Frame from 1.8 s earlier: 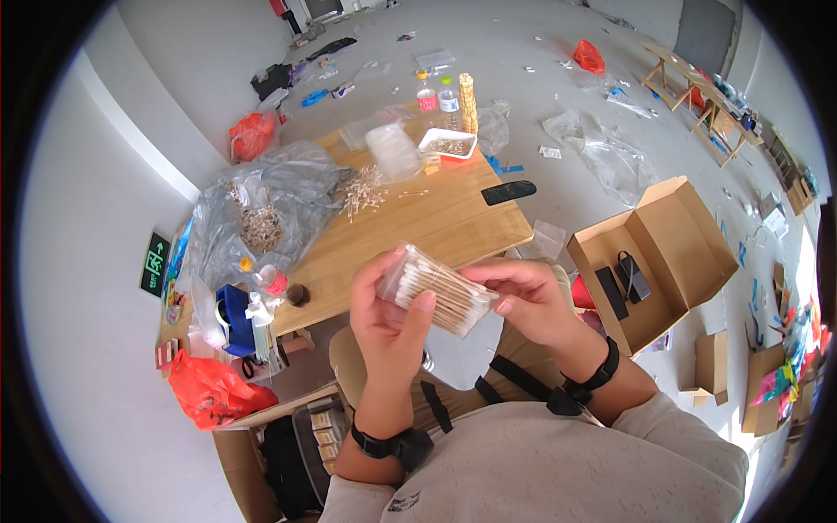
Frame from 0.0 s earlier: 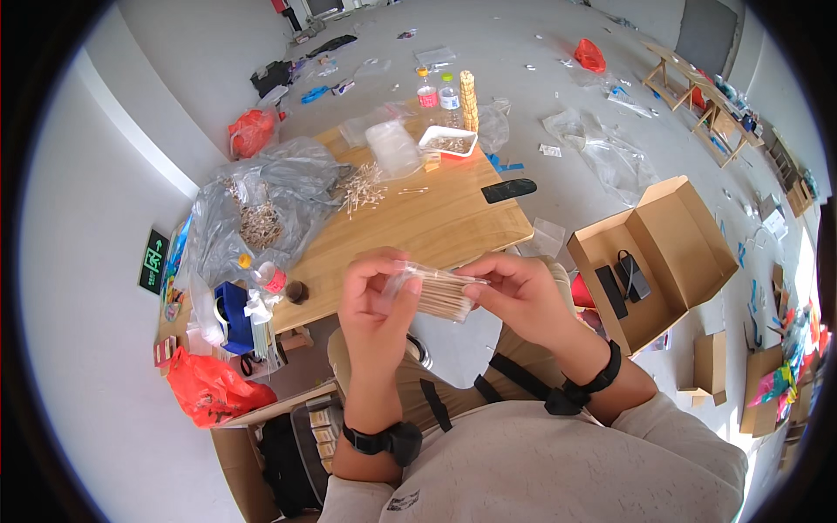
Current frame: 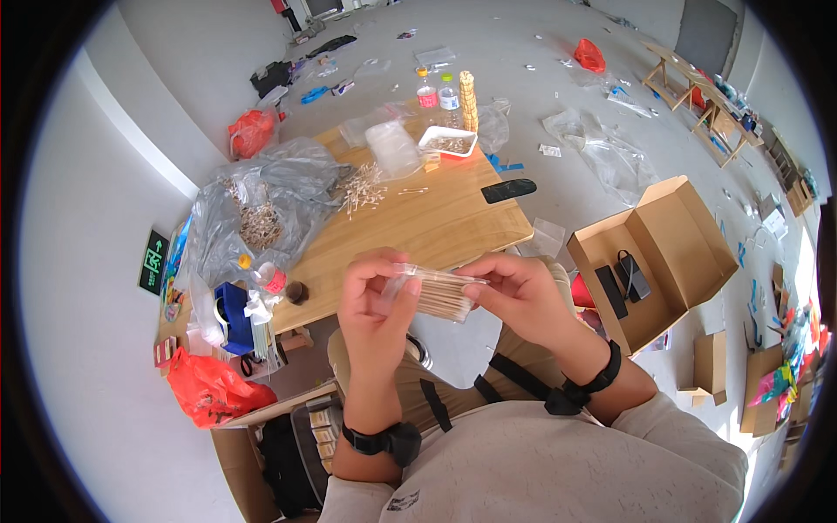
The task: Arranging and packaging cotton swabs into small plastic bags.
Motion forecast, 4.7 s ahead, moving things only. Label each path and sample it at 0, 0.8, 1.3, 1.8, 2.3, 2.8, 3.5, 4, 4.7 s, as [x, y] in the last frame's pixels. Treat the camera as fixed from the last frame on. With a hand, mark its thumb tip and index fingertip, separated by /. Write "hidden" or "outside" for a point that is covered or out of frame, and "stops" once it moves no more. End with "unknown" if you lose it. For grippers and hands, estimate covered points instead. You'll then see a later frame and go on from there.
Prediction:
small clear bag of cotton swabs: [435, 292] [428, 285] [428, 290] [432, 290] [432, 289] [440, 281] [442, 265] stops
left hand: [424, 285]/[402, 267] [392, 278]/[384, 258] [398, 283]/[395, 261] [410, 277]/[405, 255] [419, 278]/[411, 265] [447, 295]/[439, 266] [443, 265]/[449, 256] [452, 269]/[448, 252] [456, 269]/[457, 259]
right hand: [474, 292]/[462, 276] [485, 297]/[465, 275] [483, 299]/[470, 277] [478, 309]/[465, 278] [473, 312]/[460, 292] [472, 286]/[464, 258] [458, 262]/[459, 257] [457, 254]/[460, 250] [459, 265]/[440, 256]

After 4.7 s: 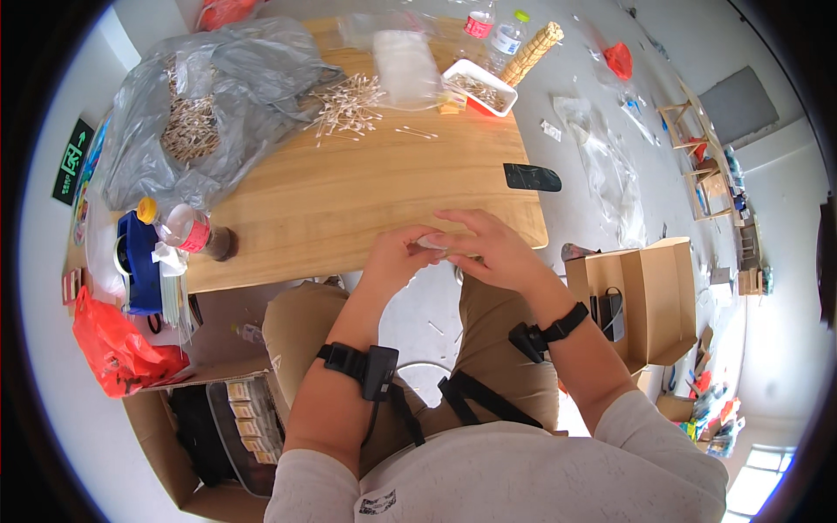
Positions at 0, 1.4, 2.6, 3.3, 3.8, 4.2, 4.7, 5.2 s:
small clear bag of cotton swabs: [434, 245] [439, 239] [422, 249] [425, 250] [425, 247] [423, 243] stops
left hand: [444, 254]/[448, 239] [446, 248]/[441, 240] [351, 225]/[399, 203] [353, 219]/[408, 204] [355, 220]/[408, 202] [354, 228]/[399, 203] stops
right hand: [460, 260]/[440, 242] [465, 245]/[452, 230] [444, 247]/[437, 224] [442, 252]/[435, 218] [441, 250]/[434, 222] [441, 248]/[442, 222] [437, 251]/[434, 219] [437, 251]/[440, 224]

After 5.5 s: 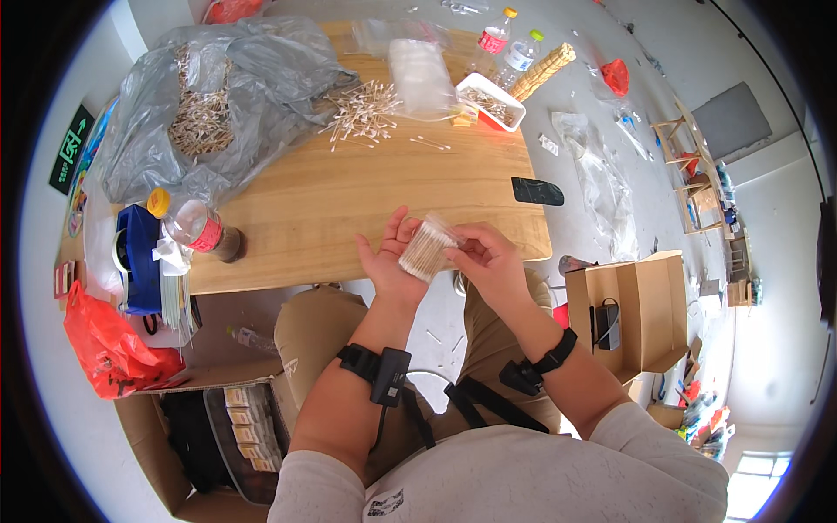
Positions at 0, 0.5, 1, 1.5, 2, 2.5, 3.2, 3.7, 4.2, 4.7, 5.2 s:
small clear bag of cotton swabs: [428, 248] [428, 250] [428, 251] [451, 234] [458, 231] [451, 238] [445, 246] [452, 249] [448, 251] [458, 250] [461, 242]
left hand: [362, 236]/[410, 208] [363, 232]/[413, 206] [363, 232]/[414, 207] [409, 209]/[442, 208] [462, 242]/[461, 221] [454, 247]/[457, 226] [454, 245]/[452, 233] [457, 243]/[452, 239] [454, 243]/[453, 237] [467, 253]/[461, 235] [459, 243]/[455, 243]
right hand: [455, 254]/[457, 237] [455, 257]/[451, 227] [453, 259]/[445, 229] [472, 236]/[473, 209] [479, 241]/[479, 221] [467, 250]/[464, 229] [458, 247]/[455, 240] [468, 243]/[465, 238] [478, 242]/[480, 231] [480, 244]/[483, 240] [486, 243]/[488, 238]

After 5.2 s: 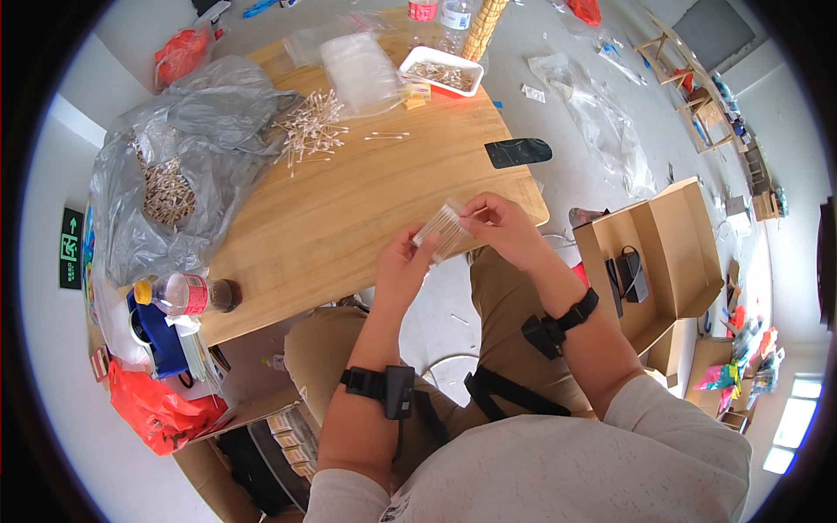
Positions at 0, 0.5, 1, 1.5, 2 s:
small clear bag of cotton swabs: [443, 231] [410, 255] [408, 254] [405, 255] [418, 237]
left hand: [440, 234]/[440, 232] [352, 245]/[400, 240] [352, 247]/[396, 237] [351, 250]/[398, 232] [364, 235]/[409, 222]
right hand: [468, 226]/[471, 220] [438, 253]/[429, 235] [432, 258]/[424, 234] [436, 260]/[418, 236] [443, 239]/[436, 216]

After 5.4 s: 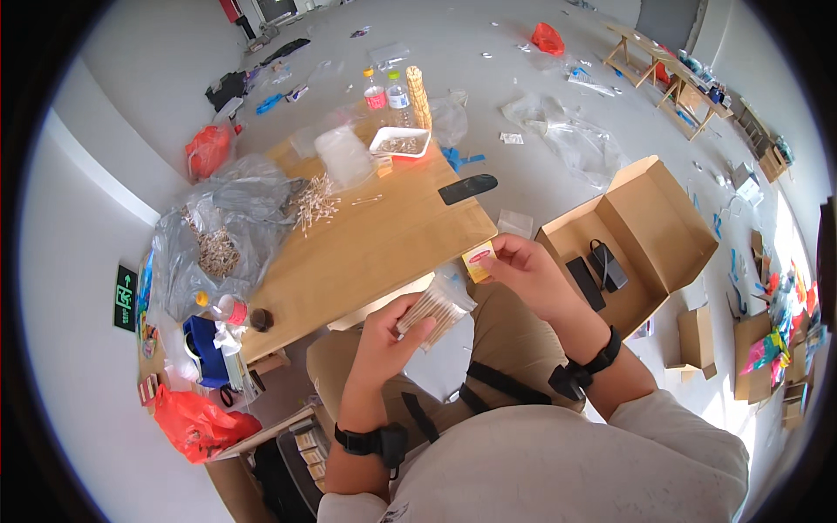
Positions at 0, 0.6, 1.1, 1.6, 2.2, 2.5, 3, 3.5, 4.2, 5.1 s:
small clear bag of cotton swabs: [435, 310] [410, 329] [407, 327] [406, 335] [406, 335] [407, 336] [404, 333] [406, 335] [415, 337] [417, 340]
yellow label card: [480, 261] [462, 300] [457, 315] [448, 326] [445, 321] [444, 323] [436, 328] [430, 331] [426, 336] [415, 343]
left hand: [439, 324]/[434, 297] [413, 333]/[385, 296] [408, 330]/[383, 298] [417, 333]/[393, 301] [418, 332]/[394, 303] [429, 336]/[391, 300] [417, 328]/[393, 300] [416, 328]/[396, 306] [372, 348]/[406, 308] [365, 358]/[406, 300]
right hand: [487, 265]/[480, 247] [472, 298]/[477, 297] [462, 311]/[468, 317] [458, 326]/[460, 327] [454, 320]/[459, 322] [453, 319]/[458, 324] [446, 324]/[454, 326] [449, 328]/[449, 326] [442, 330]/[438, 300] [428, 343]/[418, 308]

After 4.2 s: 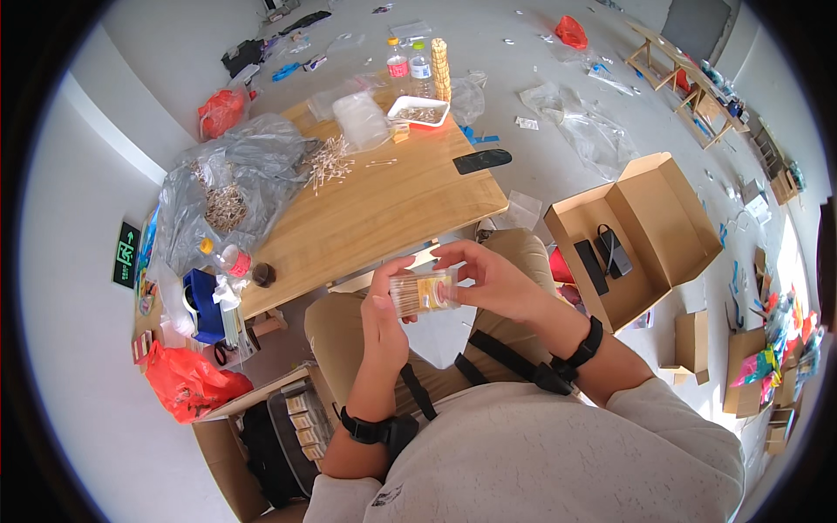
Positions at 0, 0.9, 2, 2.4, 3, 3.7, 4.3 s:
small clear bag of cotton swabs: [422, 292] [424, 294] [441, 291] [444, 290] [445, 300] stops
yellow label card: [433, 292] [421, 297] [444, 301] [446, 298] [447, 306] stops
left hand: [379, 295]/[416, 262] [372, 302]/[417, 253] [438, 285]/[433, 272] [431, 284]/[429, 278] [438, 288]/[435, 285] [427, 283]/[419, 287] [432, 286]/[428, 292]
right hand: [450, 287]/[448, 258] [435, 299]/[427, 265] [452, 276]/[448, 268] [457, 274]/[457, 271] [458, 280]/[457, 277] [453, 266]/[454, 266] [448, 277]/[452, 280]

